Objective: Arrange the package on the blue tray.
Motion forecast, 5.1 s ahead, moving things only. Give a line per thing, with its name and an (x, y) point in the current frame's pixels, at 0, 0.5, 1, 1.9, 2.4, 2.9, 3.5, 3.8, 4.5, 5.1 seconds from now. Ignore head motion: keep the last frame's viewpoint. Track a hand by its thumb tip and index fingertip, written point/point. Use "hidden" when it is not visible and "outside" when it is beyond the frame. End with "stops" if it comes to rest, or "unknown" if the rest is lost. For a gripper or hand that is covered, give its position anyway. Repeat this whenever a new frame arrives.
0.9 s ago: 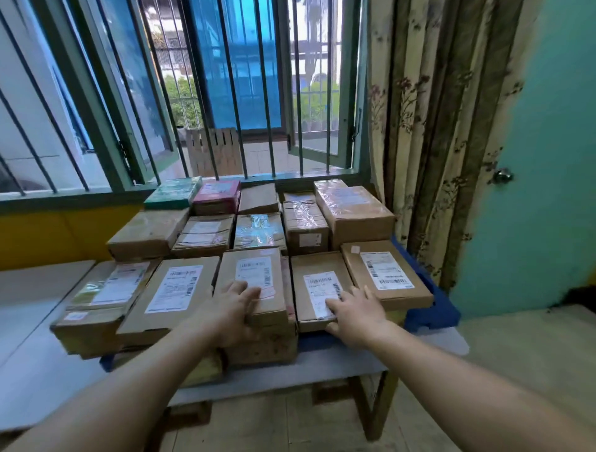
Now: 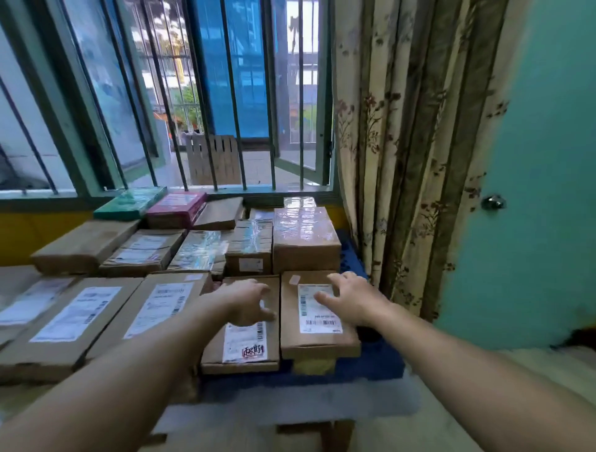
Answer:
large brown box wrapped in clear tape: (305, 237) (305, 237) (303, 232) (299, 245) (297, 247) (296, 248) (297, 244) (297, 244) (300, 241) (301, 233)
left hand: (278, 314)/(272, 284) (301, 308)/(291, 283) (301, 245)/(291, 221) (296, 212)/(286, 216) (297, 208)/(287, 215) (297, 202)/(285, 214) (297, 201)/(291, 211) (297, 201)/(290, 212) (296, 205)/(284, 204) (282, 223)/(271, 226)
right hand: (312, 291)/(327, 273) (320, 287)/(325, 281) (323, 231)/(343, 227) (307, 209)/(318, 206) (303, 200)/(314, 205) (301, 198)/(304, 209) (296, 196)/(311, 197) (297, 194)/(311, 195) (308, 189)/(303, 205) (298, 213)/(303, 217)

